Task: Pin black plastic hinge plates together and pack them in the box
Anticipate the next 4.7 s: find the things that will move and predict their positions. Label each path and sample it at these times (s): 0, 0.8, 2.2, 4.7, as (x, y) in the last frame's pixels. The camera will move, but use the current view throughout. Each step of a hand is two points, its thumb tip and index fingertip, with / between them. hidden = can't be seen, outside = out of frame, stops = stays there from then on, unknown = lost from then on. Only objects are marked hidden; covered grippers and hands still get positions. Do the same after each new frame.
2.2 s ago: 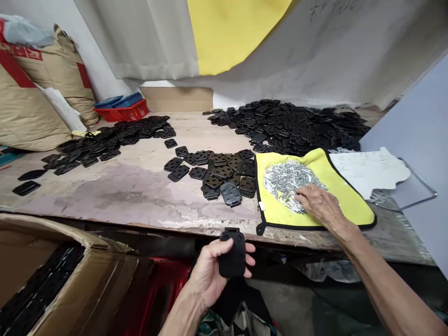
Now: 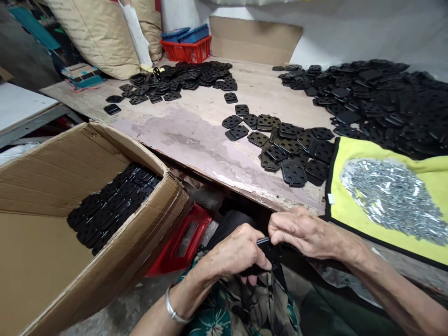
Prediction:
black plastic hinge plate pair: (262, 254) (262, 255) (259, 237) (149, 235)
left hand: (270, 269)/(270, 265) (272, 263)/(277, 260) (253, 207)/(274, 235) (127, 200)/(172, 216)
right hand: (271, 230)/(280, 241) (279, 235)/(267, 237) (431, 216)/(431, 226) (153, 214)/(157, 212)

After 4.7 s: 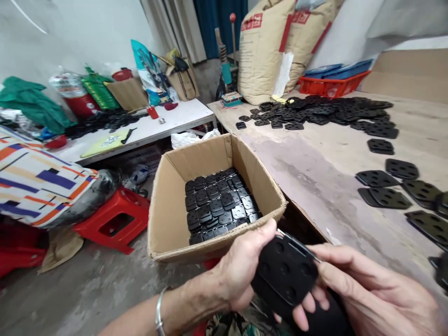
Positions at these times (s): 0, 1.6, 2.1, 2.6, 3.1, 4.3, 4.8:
black plastic hinge plate pair: (283, 273) hidden (239, 189) hidden hidden hidden hidden
dimpled black plastic hinge plate: hidden hidden hidden hidden hidden outside (426, 269)
right hand: (304, 262)/(288, 251) (307, 219)/(308, 225) (415, 287)/(406, 295) outside outside outside unknown

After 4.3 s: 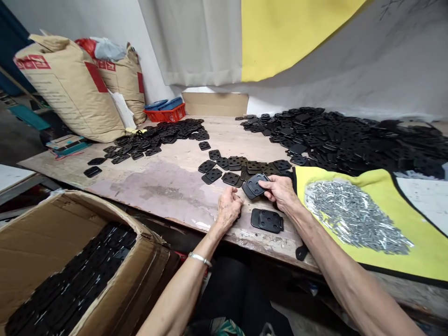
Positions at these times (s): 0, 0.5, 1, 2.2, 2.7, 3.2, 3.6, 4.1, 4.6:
black plastic hinge plate pair: (256, 185) (287, 285) (286, 278) (253, 252) (253, 251) (247, 264) (273, 281) (294, 296) (253, 283)
dimpled black plastic hinge plate: (249, 190) (234, 203) stops
right hand: (256, 183)/(263, 186) (320, 248)/(311, 242) (357, 212)/(358, 218) (261, 236)/(265, 231) (257, 238)/(260, 235) (261, 262)/(243, 260) (312, 247)/(301, 231) (376, 221)/(367, 221) (314, 237)/(320, 245)

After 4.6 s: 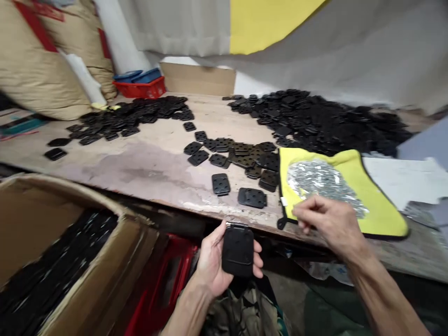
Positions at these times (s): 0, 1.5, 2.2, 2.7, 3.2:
black plastic hinge plate pair: (237, 250) (226, 251) (229, 261) (225, 268) (227, 271)
small metal pin: hidden (254, 237) (249, 244) (234, 248) (232, 252)
left hand: (225, 222)/(254, 242) (224, 227)/(241, 244) (220, 234)/(241, 250) (216, 237)/(238, 259) (215, 240)/(228, 251)
right hand: (292, 208)/(296, 214) (255, 240)/(258, 241) (254, 245)/(256, 246) (235, 247)/(240, 248) (237, 251)/(237, 250)

